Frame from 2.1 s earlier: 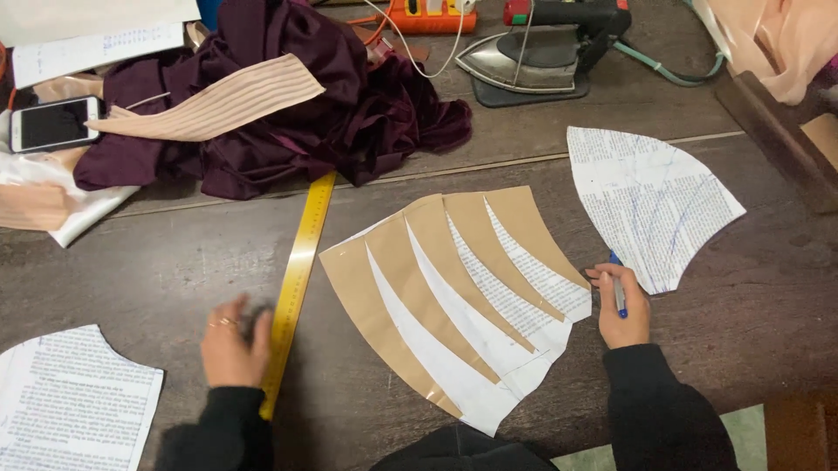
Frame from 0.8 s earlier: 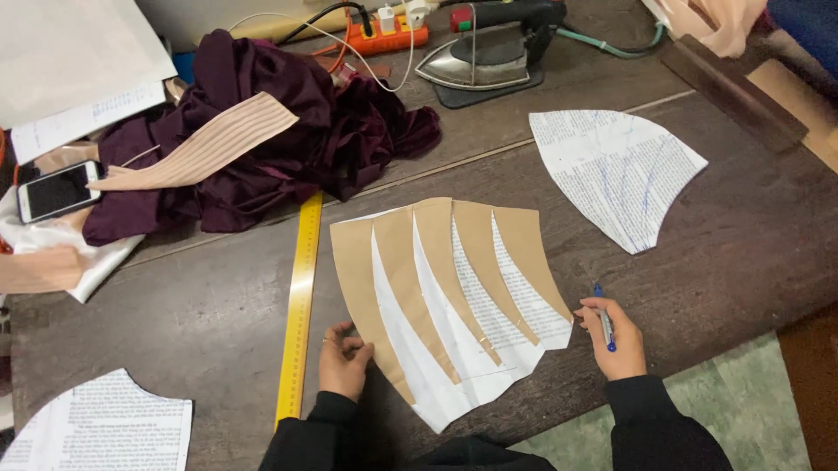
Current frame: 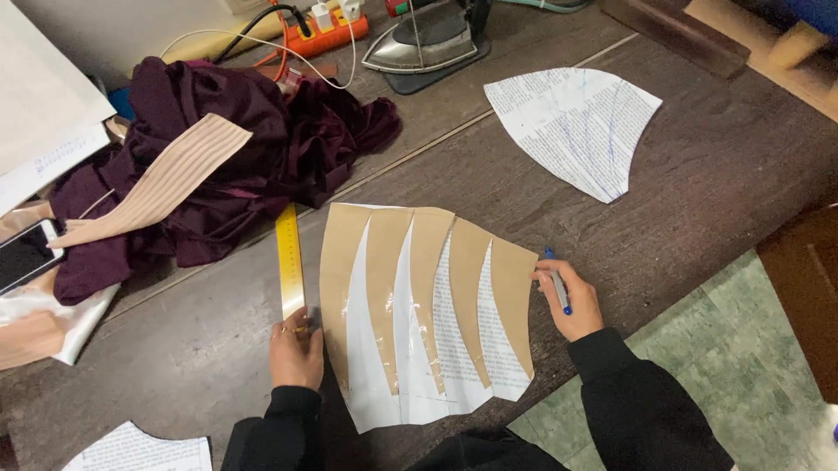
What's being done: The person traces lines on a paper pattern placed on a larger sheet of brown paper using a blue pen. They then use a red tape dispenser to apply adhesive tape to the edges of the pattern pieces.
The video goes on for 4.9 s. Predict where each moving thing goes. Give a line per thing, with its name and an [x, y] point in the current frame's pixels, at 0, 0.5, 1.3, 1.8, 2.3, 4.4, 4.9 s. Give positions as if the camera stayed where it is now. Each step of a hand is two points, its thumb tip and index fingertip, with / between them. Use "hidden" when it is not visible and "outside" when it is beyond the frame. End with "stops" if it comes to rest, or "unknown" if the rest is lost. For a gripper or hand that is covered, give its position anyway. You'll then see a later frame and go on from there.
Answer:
slashed brown and white paper pattern: [422, 311] [395, 263] stops
blue pen: [558, 281] [542, 291] [520, 199] [319, 242] [236, 299] [235, 258] [235, 258]
yellow ruler: [293, 301] [287, 326] [255, 329] [201, 429] [224, 421] [157, 207] [157, 207]
left hand: [315, 331]/[306, 310] [304, 368]/[275, 343] [285, 388]/[264, 360] outside/[233, 462] outside unknown
right hand: [543, 281]/[538, 267] [529, 289]/[524, 276] [523, 222]/[505, 217] [340, 260]/[318, 265] [252, 317]/[221, 316] [297, 93]/[272, 74] [292, 104]/[274, 91]

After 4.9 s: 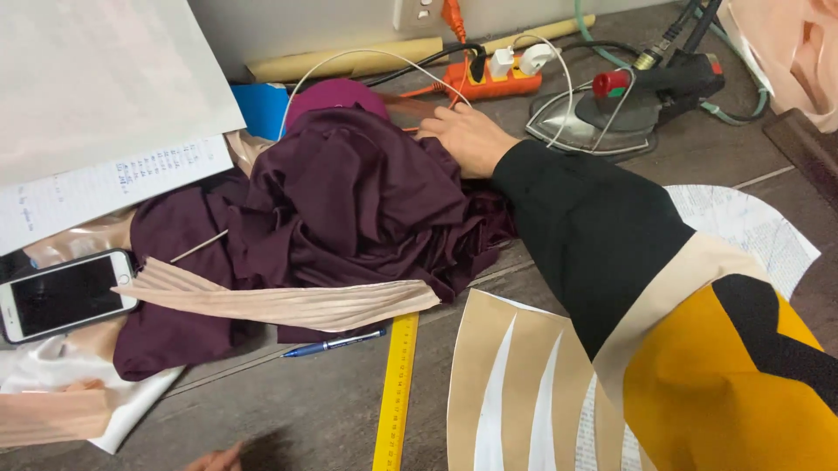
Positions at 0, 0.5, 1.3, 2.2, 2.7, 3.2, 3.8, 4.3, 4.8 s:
yellow ruler: [394, 399] [394, 399] [394, 399] [396, 455] [353, 443] stops
red tape dispenser: [409, 115] [471, 66] outside outside outside outside outside outside outside
strip of clear tape: hidden hidden hidden hidden hidden hidden [501, 416] [625, 467] [647, 439]
right hand: [442, 162]/[427, 142] [458, 95]/[480, 43] outside outside outside/[491, 468] outside [512, 402]/[522, 405] [651, 467]/[652, 466] [685, 450]/[680, 442]

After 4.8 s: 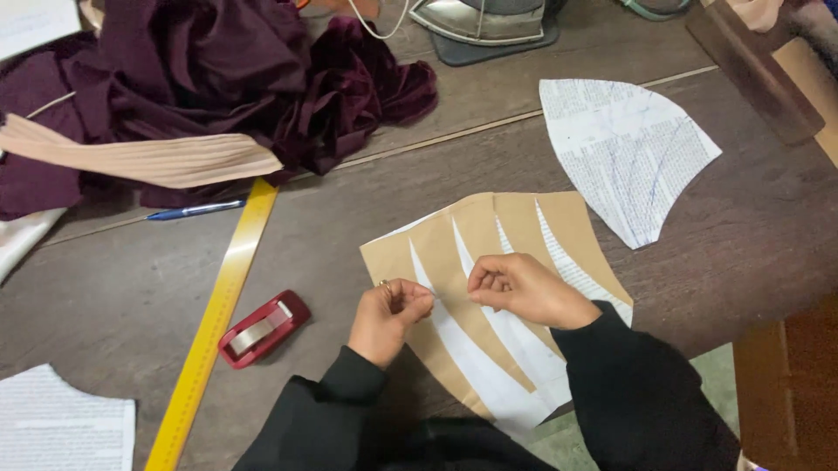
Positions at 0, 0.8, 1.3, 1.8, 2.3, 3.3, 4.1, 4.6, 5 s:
strip of clear tape: [450, 294] [472, 239] [484, 218] [496, 210] [495, 208] [496, 208] [499, 207] hidden hidden
left hand: [434, 300]/[430, 296] [454, 249]/[442, 236] [464, 228]/[460, 228] [474, 218]/[461, 211] [475, 218]/[465, 212] [477, 215]/[467, 211] [498, 252]/[501, 220] [330, 327]/[331, 297] [104, 431]/[74, 418]
right hand: [472, 298]/[472, 293] [493, 237]/[494, 226] [506, 217]/[508, 207] [517, 206]/[524, 193] [516, 205]/[525, 196] [513, 209]/[524, 201] [517, 205]/[530, 200] [461, 249]/[468, 210] [337, 271]/[329, 269]

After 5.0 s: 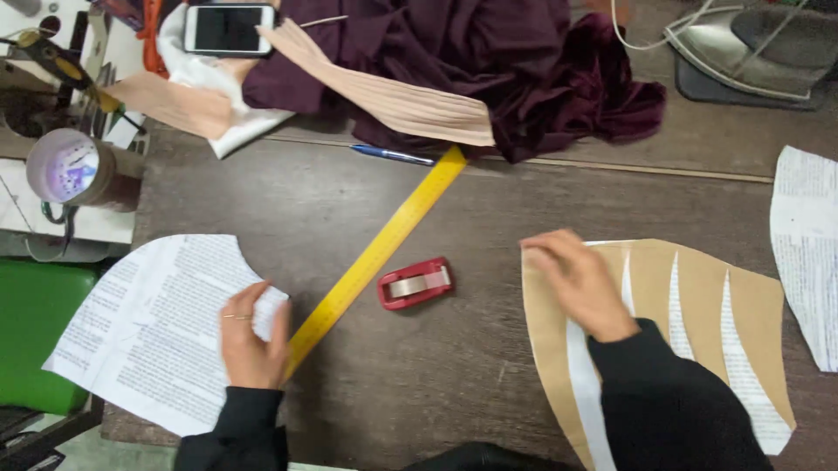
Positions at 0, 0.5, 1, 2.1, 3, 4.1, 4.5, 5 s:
strip of clear tape: hidden hidden [466, 256] [622, 295] [643, 240] [634, 240] [635, 238] [639, 244]
left hand: [281, 305]/[267, 284] [422, 307]/[409, 260] [419, 308]/[409, 261] [601, 291]/[596, 293] [617, 246]/[608, 234] [608, 246]/[602, 236] [610, 246]/[615, 237] [592, 278]/[613, 246]
right hand: [534, 254]/[522, 249] [425, 281]/[440, 274] [478, 246]/[489, 248] [630, 307]/[626, 298] [658, 249]/[663, 225] [647, 252]/[657, 241] [647, 253]/[661, 249] [653, 252]/[663, 249]

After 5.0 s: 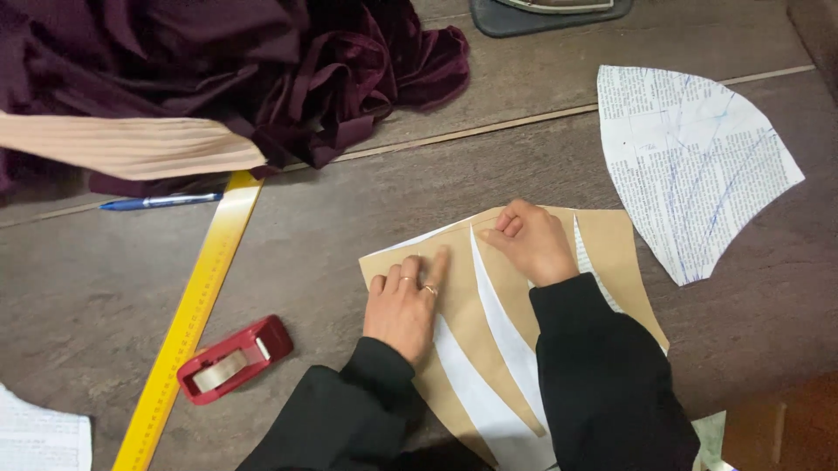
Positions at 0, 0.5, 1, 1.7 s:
strip of clear tape: [466, 242] [450, 256] hidden hidden
left hand: [431, 292]/[442, 251] [244, 413]/[248, 388] [228, 410]/[186, 363] [223, 406]/[191, 359]
right hand: [490, 239]/[500, 232] [467, 252]/[469, 255] [225, 382]/[226, 369] [264, 353]/[287, 352]

